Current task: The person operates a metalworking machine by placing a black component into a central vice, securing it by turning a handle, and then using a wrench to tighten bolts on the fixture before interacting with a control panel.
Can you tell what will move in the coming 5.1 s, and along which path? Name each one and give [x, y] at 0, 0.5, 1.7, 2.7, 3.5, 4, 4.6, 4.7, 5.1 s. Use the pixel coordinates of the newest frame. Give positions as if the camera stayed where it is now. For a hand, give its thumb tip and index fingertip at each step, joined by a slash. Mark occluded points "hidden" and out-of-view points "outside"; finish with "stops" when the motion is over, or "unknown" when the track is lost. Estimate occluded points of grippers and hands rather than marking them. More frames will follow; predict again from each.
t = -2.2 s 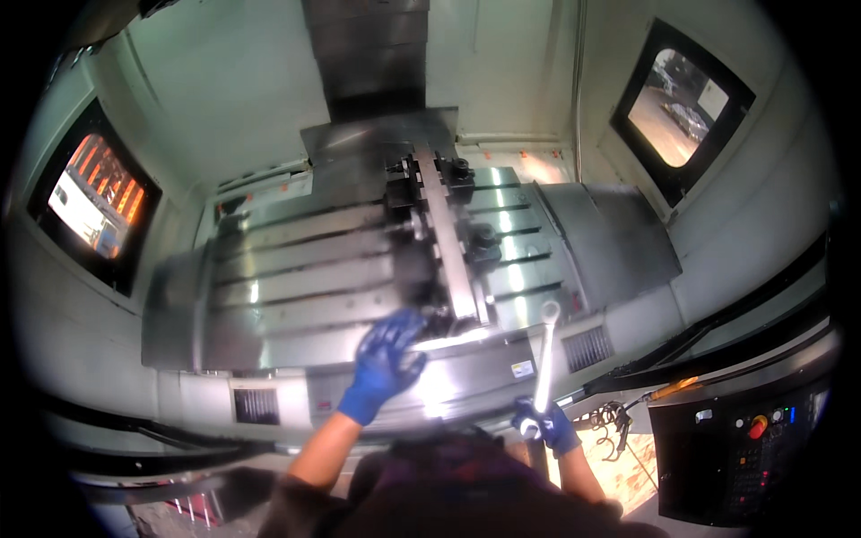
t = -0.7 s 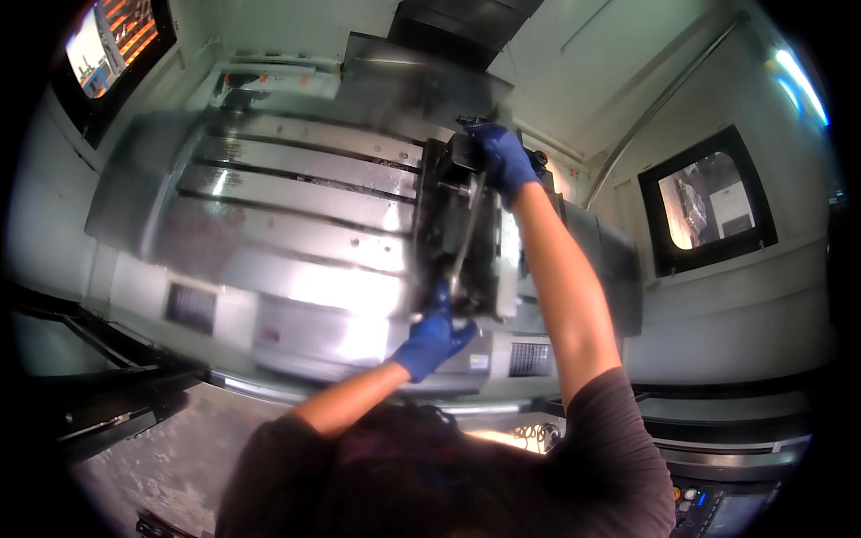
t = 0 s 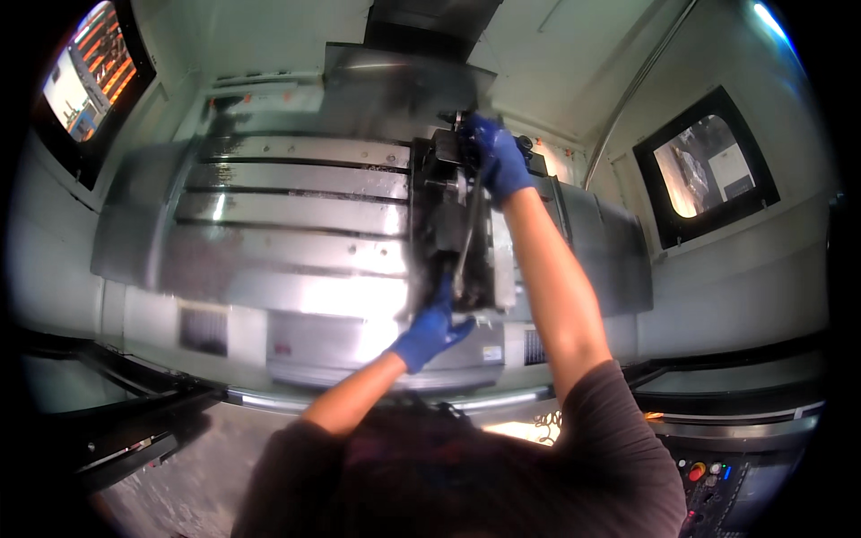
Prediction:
silver combination wrench: [471, 222] [493, 333] [483, 189] [474, 216] [453, 123] [470, 137] [465, 91] [483, 201] [471, 156]
left hand: [472, 322]/[447, 274] [503, 314]/[507, 302] [482, 203]/[484, 193] [466, 256]/[468, 245] [451, 210]/[431, 178] [456, 194]/[454, 183] [468, 132]/[475, 127] [483, 188]/[497, 174] [475, 140]/[478, 130]
right hand: [476, 116]/[464, 116] [491, 325]/[492, 320] [493, 171]/[480, 167] [487, 177]/[490, 168] [454, 54]/[449, 54] [487, 90]/[480, 86] [465, 94]/[463, 87] [476, 160]/[478, 141] [463, 124]/[472, 118]

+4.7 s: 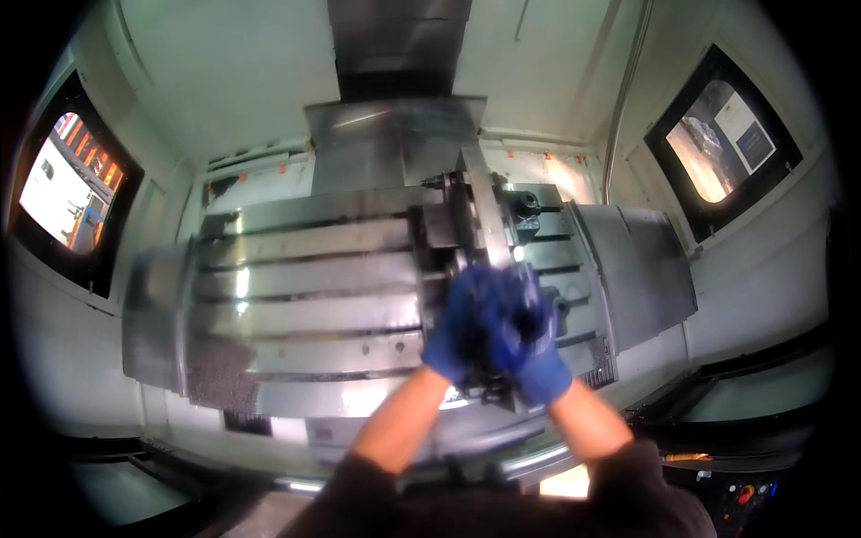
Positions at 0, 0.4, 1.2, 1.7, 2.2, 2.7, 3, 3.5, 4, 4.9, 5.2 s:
silver combination wrench: [498, 309] [479, 242] [480, 181] [421, 162] [436, 112] [460, 175] [446, 99] [428, 157] [418, 182] [445, 95] [449, 139]
left hand: [498, 282]/[513, 262] [482, 212]/[484, 197] [489, 205]/[483, 189] [402, 207]/[393, 182] [447, 197]/[428, 171] [463, 185]/[449, 150] [462, 120]/[464, 105] [440, 149]/[440, 131] [410, 182]/[413, 170] [455, 110]/[458, 98] [461, 146]/[464, 129]
right hand: [480, 266]/[478, 239] [456, 215]/[467, 202] [476, 145]/[472, 139] [438, 85]/[431, 87] [430, 40]/[425, 49] [458, 135]/[456, 131] [422, 85]/[422, 75] [422, 114]/[426, 107] [420, 160]/[427, 159] [436, 61]/[426, 61] [438, 119]/[442, 109]

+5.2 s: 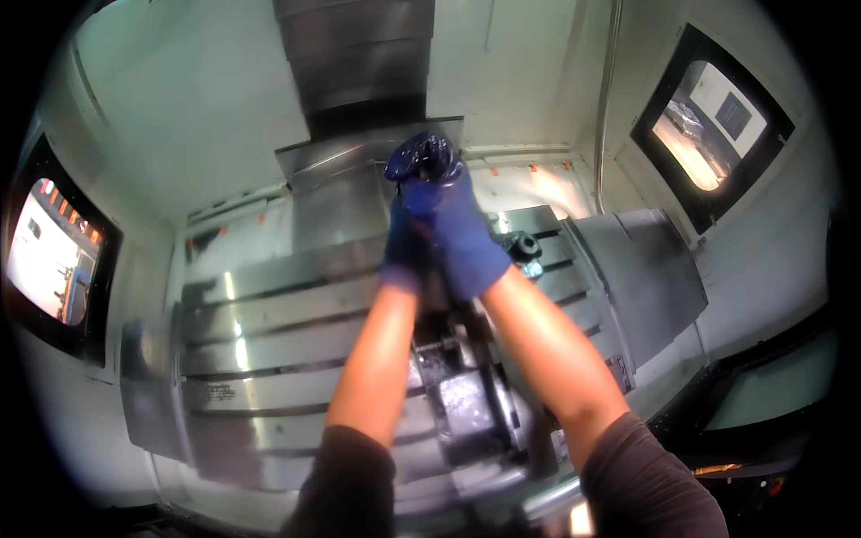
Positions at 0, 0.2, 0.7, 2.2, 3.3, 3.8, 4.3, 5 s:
silver combination wrench: [420, 195] [411, 186] [405, 164] [512, 439] [534, 475] [521, 438] [546, 467] [671, 332]
left hand: [435, 197]/[436, 176] [437, 187]/[442, 165] [418, 185]/[411, 185] [543, 434]/[540, 429] [556, 473]/[557, 472] [540, 447]/[544, 443] [567, 476]/[576, 453] [656, 335]/[643, 332]
right hand: [402, 177]/[404, 167] [401, 164]/[399, 146] [417, 113]/[417, 94] [509, 453]/[507, 452] [537, 509]/[531, 497] [521, 475]/[516, 466] [534, 490]/[528, 488] [726, 304]/[726, 277]

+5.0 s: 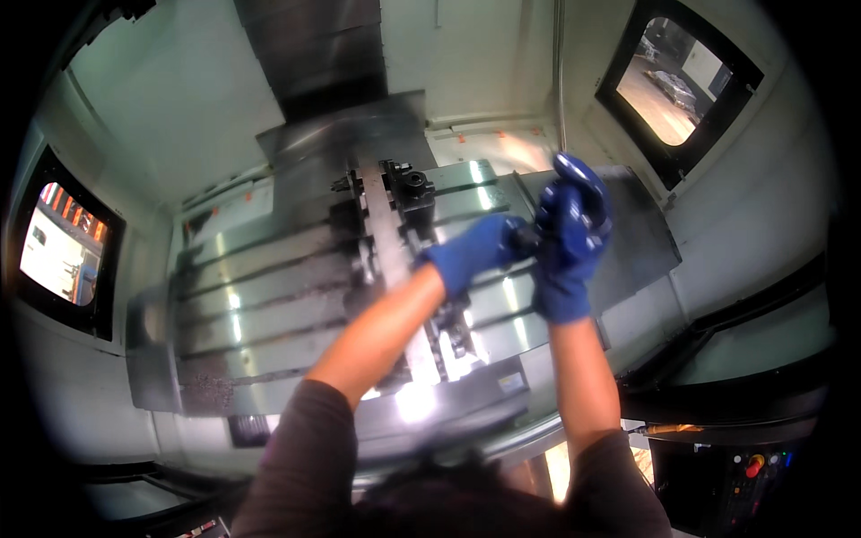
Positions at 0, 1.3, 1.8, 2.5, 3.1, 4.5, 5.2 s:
silver combination wrench: [527, 238] [420, 147] [445, 167] [459, 247] [454, 288] [509, 337] [509, 337]
left hand: [532, 250]/[524, 250] [415, 138]/[428, 132] [429, 154]/[451, 150] [468, 230]/[471, 219] [354, 192]/[355, 171] [378, 164]/[381, 169] [375, 167]/[375, 173]
right hand: [563, 195]/[560, 169] [386, 85]/[388, 93] [398, 105]/[399, 101] [441, 210]/[439, 184] [453, 258]/[438, 243] [538, 268]/[545, 249] [398, 171]/[398, 181]

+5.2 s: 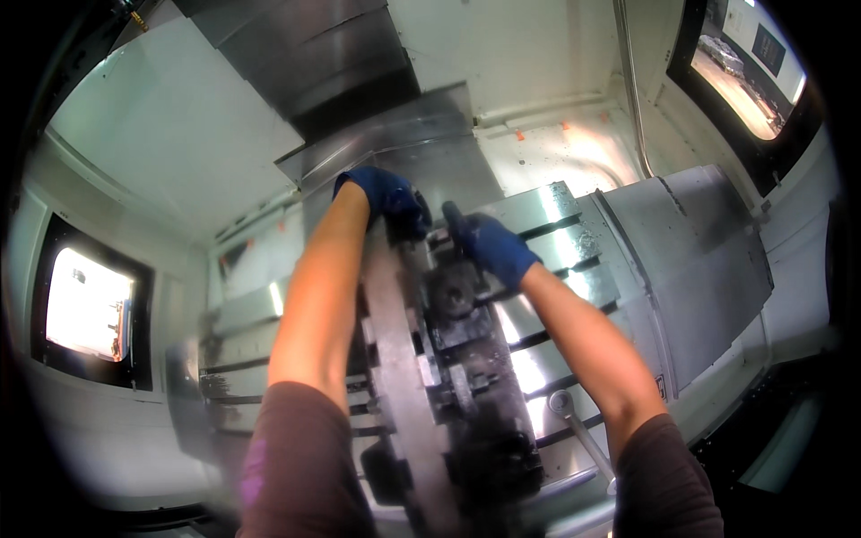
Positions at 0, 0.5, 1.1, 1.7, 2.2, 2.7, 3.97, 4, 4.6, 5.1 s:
silver combination wrench: [589, 444] [589, 444] [589, 444] [600, 447] [622, 414] [479, 220] [426, 201] [425, 218] [423, 226] [437, 135]
left hand: [414, 218]/[416, 223] [427, 211]/[420, 204] [438, 238]/[436, 229] [449, 269]/[468, 241] [399, 275]/[359, 244] [402, 272]/[360, 238] [404, 271]/[361, 239] [403, 272]/[359, 240] [401, 275]/[366, 241] [400, 277]/[368, 238]
right hand: [448, 226]/[451, 235] [449, 219]/[446, 230] [629, 486]/[649, 471] [629, 481]/[636, 463] [698, 363]/[704, 340] [513, 142]/[520, 111] [377, 118]/[375, 91] [384, 150]/[377, 123] [379, 176]/[387, 167] [370, 48]/[369, 55]

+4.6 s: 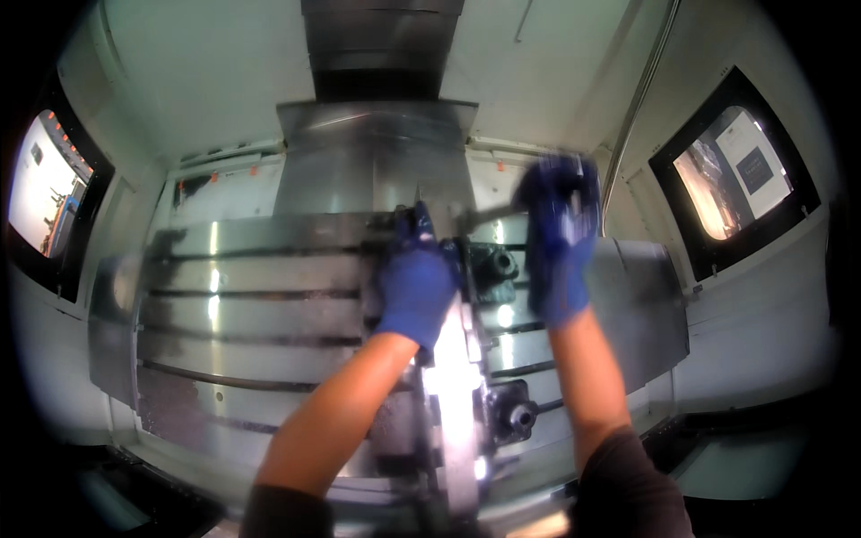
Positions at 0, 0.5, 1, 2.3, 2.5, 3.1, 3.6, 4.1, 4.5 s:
silver combination wrench: [509, 210] [492, 147] [499, 147] [509, 228] [519, 152] [542, 168] [507, 154] [574, 155] outside
left hand: [448, 243]/[423, 206] [452, 243]/[431, 203] [468, 251]/[454, 208] [512, 180]/[516, 172] [521, 136]/[524, 130] [556, 157]/[556, 151] [369, 200]/[358, 179] [306, 466]/[316, 477] [349, 497]/[354, 492]
right hand: [537, 169]/[535, 165] [500, 65]/[493, 68] [505, 67]/[500, 66] [529, 186]/[530, 160] [527, 89]/[522, 71] [560, 111]/[549, 93] [518, 49]/[509, 52] [559, 165]/[552, 160] [511, 531]/[510, 531]

